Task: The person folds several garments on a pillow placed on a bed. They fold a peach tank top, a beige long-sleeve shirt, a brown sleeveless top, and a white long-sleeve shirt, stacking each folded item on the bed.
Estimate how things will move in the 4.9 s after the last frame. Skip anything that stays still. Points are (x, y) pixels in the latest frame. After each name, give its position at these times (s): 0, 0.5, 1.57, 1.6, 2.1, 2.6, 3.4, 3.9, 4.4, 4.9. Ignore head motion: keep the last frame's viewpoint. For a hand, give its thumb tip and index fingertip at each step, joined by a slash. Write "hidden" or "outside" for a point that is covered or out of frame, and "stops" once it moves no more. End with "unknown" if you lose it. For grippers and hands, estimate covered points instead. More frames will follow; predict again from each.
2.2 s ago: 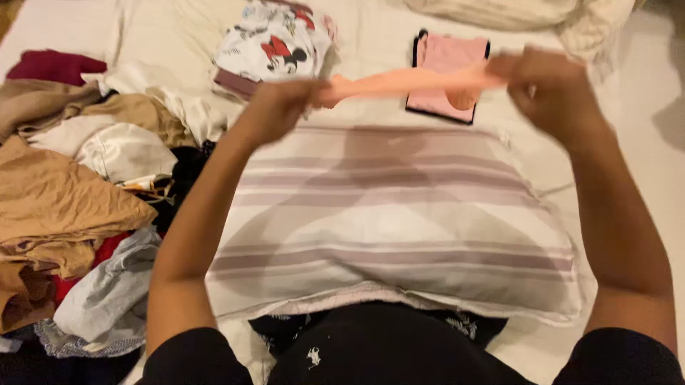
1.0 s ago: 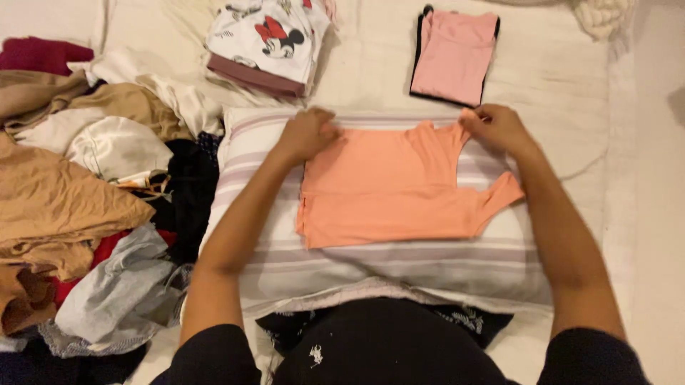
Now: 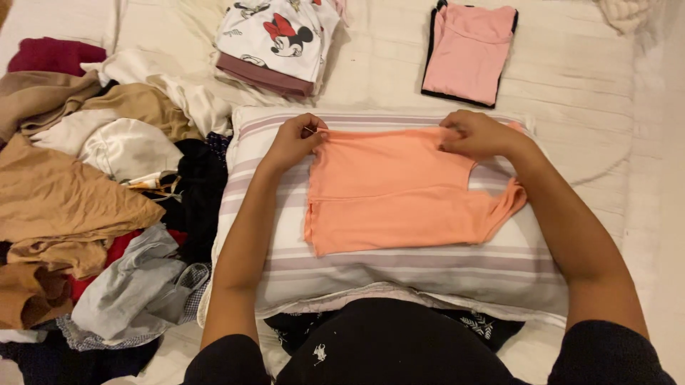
peach tank top: (401, 190) (402, 205) (405, 208) (405, 208) (407, 204) (409, 201) (418, 199) (408, 201) stops
left hand: (326, 137)/(327, 131) (317, 200)/(325, 191) (335, 232)/(338, 208) (338, 232)/(340, 206) (334, 208)/(336, 205) (329, 200)/(340, 181) (339, 188)/(339, 173) (317, 160)/(321, 151) (333, 170)/(337, 159) (315, 209)/(323, 200)
right hand: (446, 150)/(443, 129) (471, 191)/(464, 183) (455, 228)/(454, 209) (455, 226)/(453, 210) (451, 204)/(456, 196) (485, 208)/(505, 204) (506, 186)/(505, 170) (423, 200)/(426, 186) (425, 198)/(425, 191) (434, 204)/(434, 191)

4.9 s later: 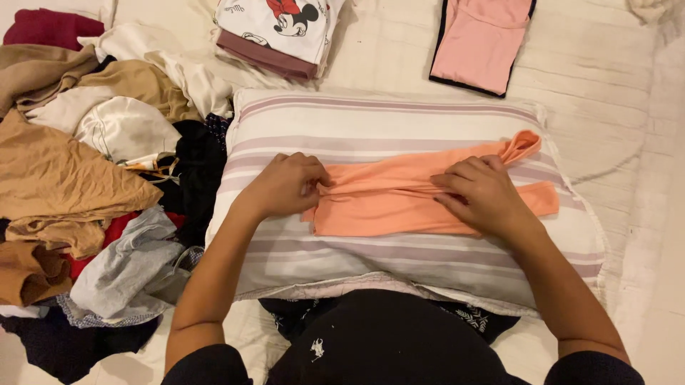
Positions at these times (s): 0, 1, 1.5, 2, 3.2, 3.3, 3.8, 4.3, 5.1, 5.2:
peach tank top: (409, 192) (411, 193) (412, 192) (410, 192) (425, 184) (421, 183) (413, 185) (414, 180) (406, 176) (403, 178)
left hand: (315, 196)/(323, 188) (324, 211)/(326, 201) (322, 188)/(323, 181) (325, 171)/(326, 161) (337, 159)/(351, 131) (421, 174)/(407, 179) (509, 242)/(500, 165) (527, 200)/(526, 156) (487, 152)/(494, 160) (488, 149)/(496, 153)
right hand: (437, 196)/(438, 183) (444, 195)/(440, 180) (449, 179)/(446, 171) (456, 153)/(462, 149) (558, 158)/(553, 154) (550, 157)/(543, 157) (543, 180)/(538, 173) (548, 167)/(549, 163) (538, 159)/(522, 148) (528, 157)/(505, 136)

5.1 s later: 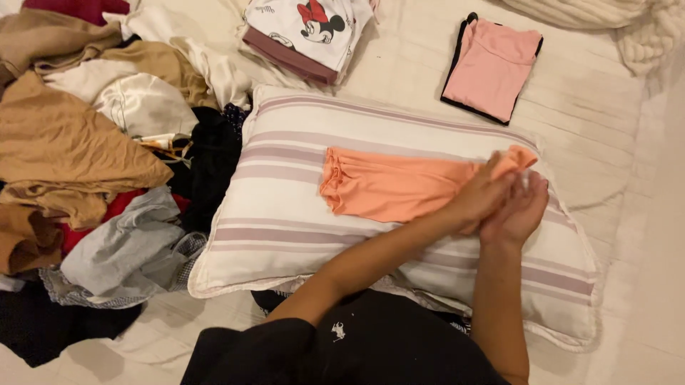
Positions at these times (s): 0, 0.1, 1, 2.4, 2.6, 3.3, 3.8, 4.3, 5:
peach tank top: (417, 186) (415, 187) (357, 184) (427, 104) (425, 154) (410, 200) (406, 194) stops
left hand: (498, 170)/(503, 179) (498, 169)/(504, 173) (326, 175)/(308, 160) (402, 114)/(397, 108) (394, 166)/(390, 153) (373, 220)/(370, 190) (413, 258)/(434, 239) (418, 229)/(416, 208) (394, 202)/(401, 192)
right hand: (545, 182)/(529, 171) (538, 177)/(517, 157) (385, 174)/(386, 152) (454, 104)/(456, 96) (449, 164)/(451, 158) (474, 198)/(471, 183) (476, 149)/(468, 142) (447, 143)/(441, 117) (446, 136)/(445, 116)

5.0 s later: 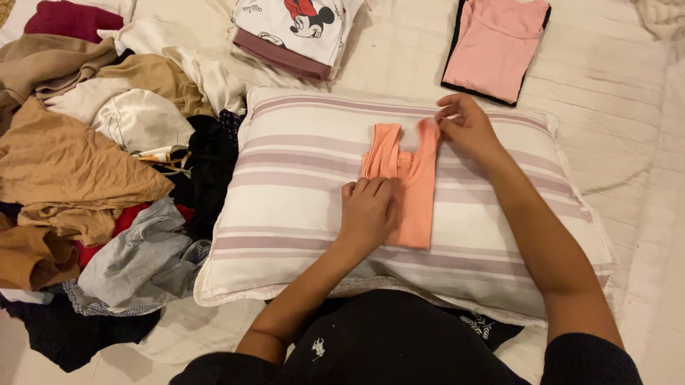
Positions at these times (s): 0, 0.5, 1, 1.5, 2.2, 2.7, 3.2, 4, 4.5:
peach tank top: (405, 189) (401, 189) (395, 191) (432, 154) (501, 40) (501, 40) (499, 37) (496, 44) (501, 40)
left hand: (389, 199)/(396, 188) (393, 201)/(398, 192) (378, 200)/(369, 179) (423, 128)/(421, 115) (480, 39)/(471, 37) (479, 63)/(471, 40) (485, 2)/(481, 4) (477, 70)/(464, 70) (466, 70)/(458, 73)
right hand: (442, 125)/(440, 103) (411, 175)/(408, 146) (423, 194)/(425, 185) (451, 137)/(445, 127) (518, 44)/(522, 45) (516, 60)/(531, 43) (493, 54)/(500, 51) (526, 18)/(535, 20) (505, 74)/(521, 79)

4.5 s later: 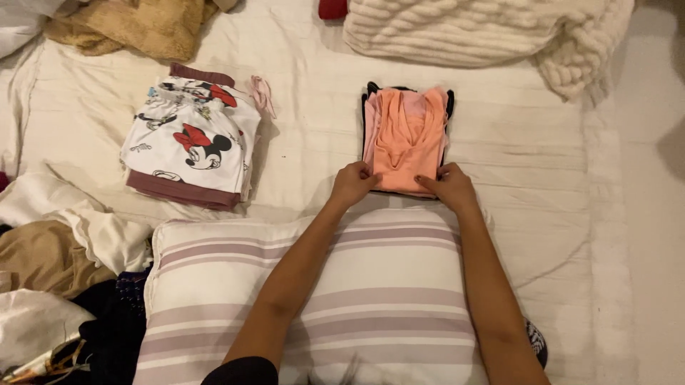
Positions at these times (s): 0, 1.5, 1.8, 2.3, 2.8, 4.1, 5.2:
peach tank top: (407, 142) (509, 139) (557, 49) (488, 152) (487, 145) hidden outside
folded pink and black tops: (394, 142) (505, 159) (552, 82) (474, 147) (457, 148) stops
beige ribbed shirt: (43, 257) (43, 257) (43, 257) (43, 257) (43, 257) (43, 249) (119, 295)
left hand: (379, 177)/(373, 176) (486, 141)/(479, 132) (533, 57)/(523, 50) (463, 181)/(454, 169) (447, 196)/(434, 193) (18, 348)/outside outside
right hand: (418, 179)/(438, 174) (542, 147)/(535, 147) (599, 77)/(596, 65) (514, 186)/(523, 168) (461, 181)/(485, 156) (70, 295)/(57, 282) (120, 254)/(118, 217)

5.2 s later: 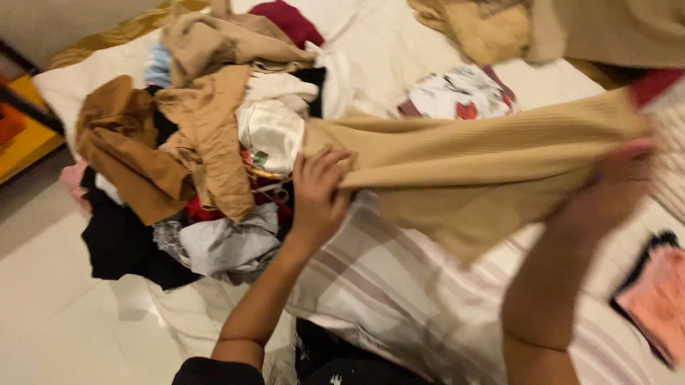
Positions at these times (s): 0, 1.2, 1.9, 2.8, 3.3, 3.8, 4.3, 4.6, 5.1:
beige ribbed shirt: (476, 166) (589, 315) (673, 311) (594, 278) (561, 287) (522, 262) (639, 216) (649, 207) (552, 293)
left hand: (352, 185)/(354, 159) (500, 304)/(503, 301) (520, 228)/(515, 219) (447, 277)/(441, 272) (463, 221)/(455, 227) (433, 220)/(457, 194) (501, 141)/(516, 99) (538, 88)/(564, 74) (410, 221)/(423, 227)
right hand: (632, 147)/(634, 129) outside outside outside outside (627, 358)/(630, 345) outside outside outside

